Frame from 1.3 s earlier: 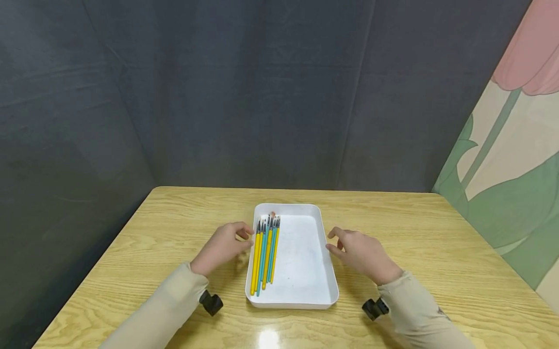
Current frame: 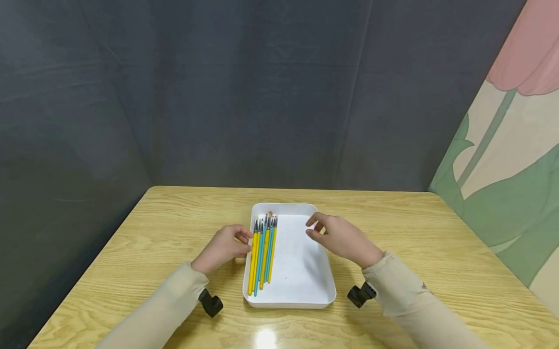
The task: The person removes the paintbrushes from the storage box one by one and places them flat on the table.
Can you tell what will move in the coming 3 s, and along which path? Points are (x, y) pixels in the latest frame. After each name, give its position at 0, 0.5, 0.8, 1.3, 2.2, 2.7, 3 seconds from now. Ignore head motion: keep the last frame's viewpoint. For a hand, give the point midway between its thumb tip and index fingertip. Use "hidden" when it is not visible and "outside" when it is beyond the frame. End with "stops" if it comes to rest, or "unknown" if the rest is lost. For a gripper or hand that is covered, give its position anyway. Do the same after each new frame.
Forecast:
thin yellow paintbrush: (273, 251) (273, 251) (273, 251) (273, 251) (280, 252) (292, 235) (310, 224)
right hand: (313, 231) (288, 228) (282, 236) (281, 240) (282, 238) (294, 219) (313, 211)

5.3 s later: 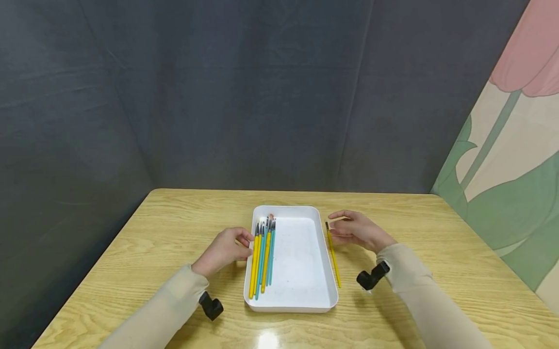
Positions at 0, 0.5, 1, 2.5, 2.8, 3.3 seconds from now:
thin teal paintbrush: (273, 253) (273, 253) (273, 253) (276, 252) (282, 240) (315, 230)
right hand: (336, 222) (294, 224) (280, 239) (278, 237) (282, 223) (316, 215)

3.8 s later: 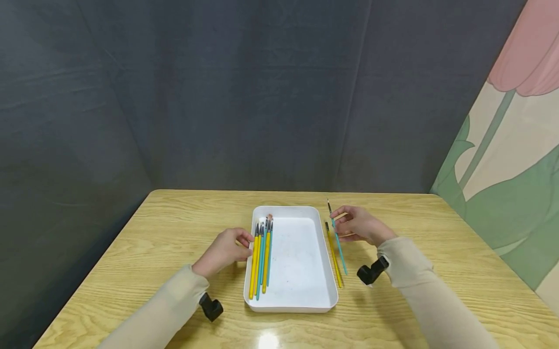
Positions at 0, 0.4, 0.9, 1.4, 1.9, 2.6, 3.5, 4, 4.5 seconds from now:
thin teal paintbrush: (337, 238) (340, 248) (338, 250) (338, 251) (335, 245) stops
right hand: (339, 223) (341, 236) (340, 240) (339, 241) (340, 230) (290, 230) (277, 242) stops

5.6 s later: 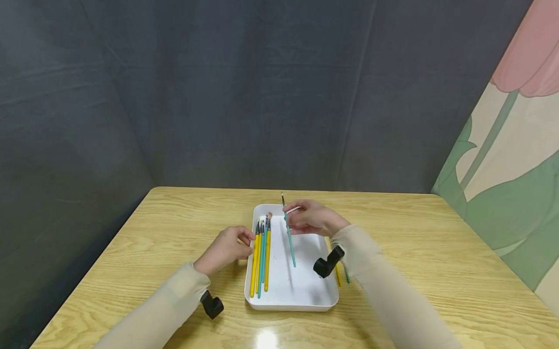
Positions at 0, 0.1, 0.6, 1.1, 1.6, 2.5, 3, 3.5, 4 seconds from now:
thin teal paintbrush: (288, 231) (295, 229) (335, 228) (351, 238) (352, 245) (350, 246) (347, 237) stops
right hand: (291, 216) (299, 213) (335, 219) (351, 232) (351, 240) (348, 240) (348, 222) (308, 216) (279, 233)

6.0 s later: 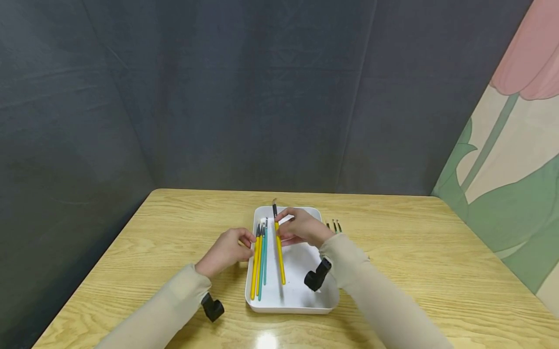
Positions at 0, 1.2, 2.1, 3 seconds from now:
thick yellow paintbrush: (279, 241) (356, 240) (358, 252) (358, 253)
right hand: (282, 227) (356, 227) (359, 242) (357, 243)

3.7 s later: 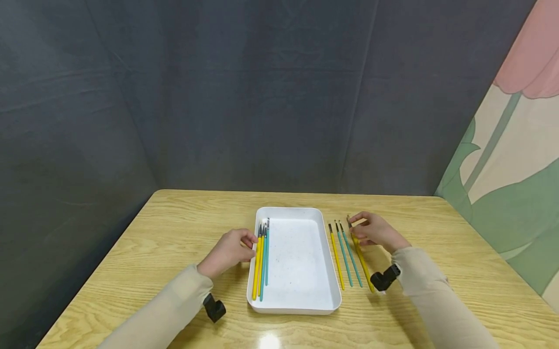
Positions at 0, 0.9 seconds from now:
right hand: (355, 227) (283, 231)

